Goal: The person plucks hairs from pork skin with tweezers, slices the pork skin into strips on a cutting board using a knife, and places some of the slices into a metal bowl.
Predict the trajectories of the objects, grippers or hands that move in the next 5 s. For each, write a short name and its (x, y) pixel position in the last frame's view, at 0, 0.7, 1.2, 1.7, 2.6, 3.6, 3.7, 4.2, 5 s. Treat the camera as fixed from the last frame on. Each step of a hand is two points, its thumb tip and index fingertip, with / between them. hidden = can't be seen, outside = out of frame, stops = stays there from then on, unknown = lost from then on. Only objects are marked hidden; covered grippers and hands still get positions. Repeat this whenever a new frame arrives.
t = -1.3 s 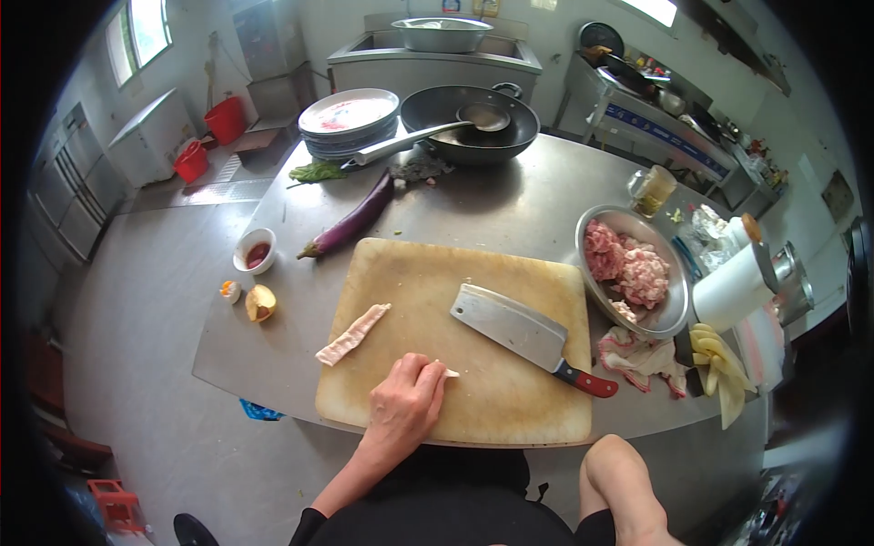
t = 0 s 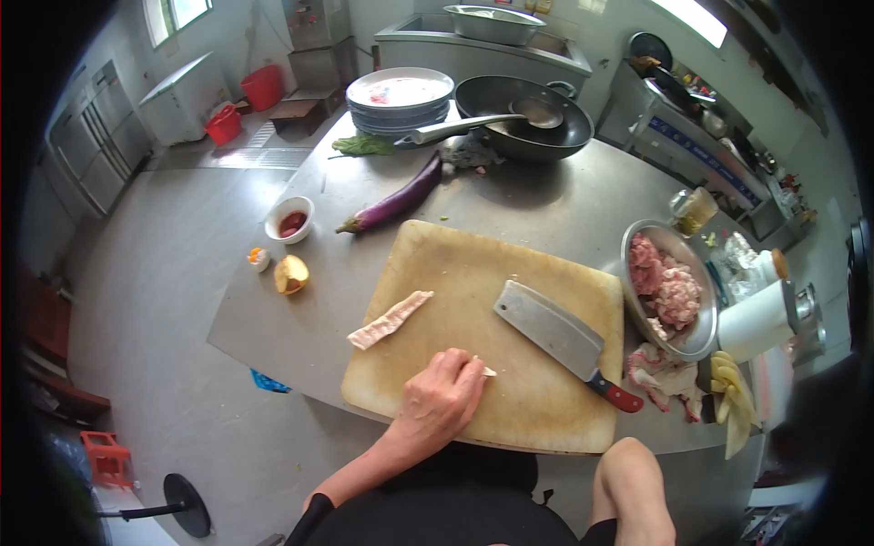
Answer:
cleaver with red handle: (563, 341) (563, 341) (563, 341) (563, 341) (563, 341) (563, 338) (541, 374) (532, 420) (455, 336)
small piece of pork skin: (486, 371) (488, 374) hidden hidden (490, 369) (519, 385) stops

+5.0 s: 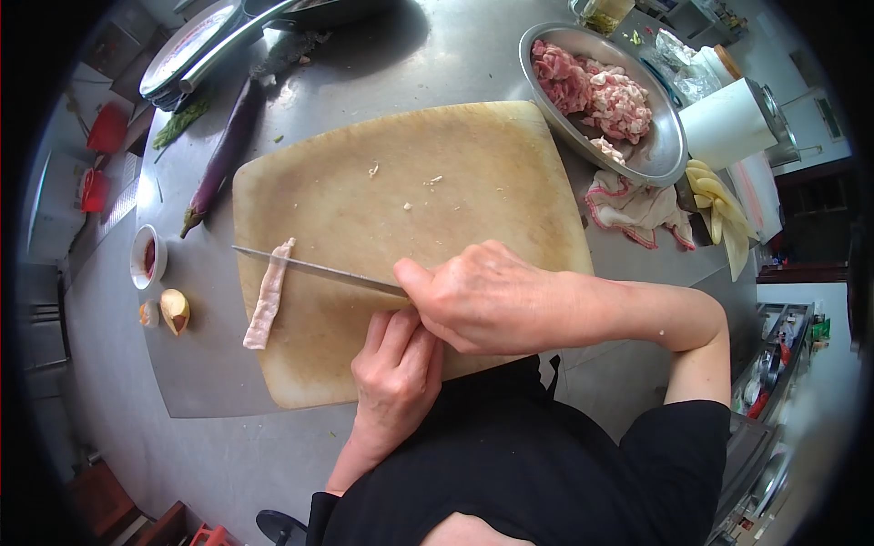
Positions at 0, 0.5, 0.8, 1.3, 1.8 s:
cleaver with red handle: (344, 276) (441, 307) (487, 330) (372, 291) (427, 291)
small piece of pork skin: (444, 306) (443, 306) (445, 305) (409, 293) (416, 322)
left hand: (425, 334)/(433, 314) (426, 332)/(435, 315) (425, 334)/(433, 321) (430, 335)/(437, 317) (379, 361)/(373, 349)
right hand: (438, 307)/(441, 290) (542, 348)/(548, 341) (583, 373)/(584, 368) (471, 318)/(465, 302) (509, 344)/(520, 335)

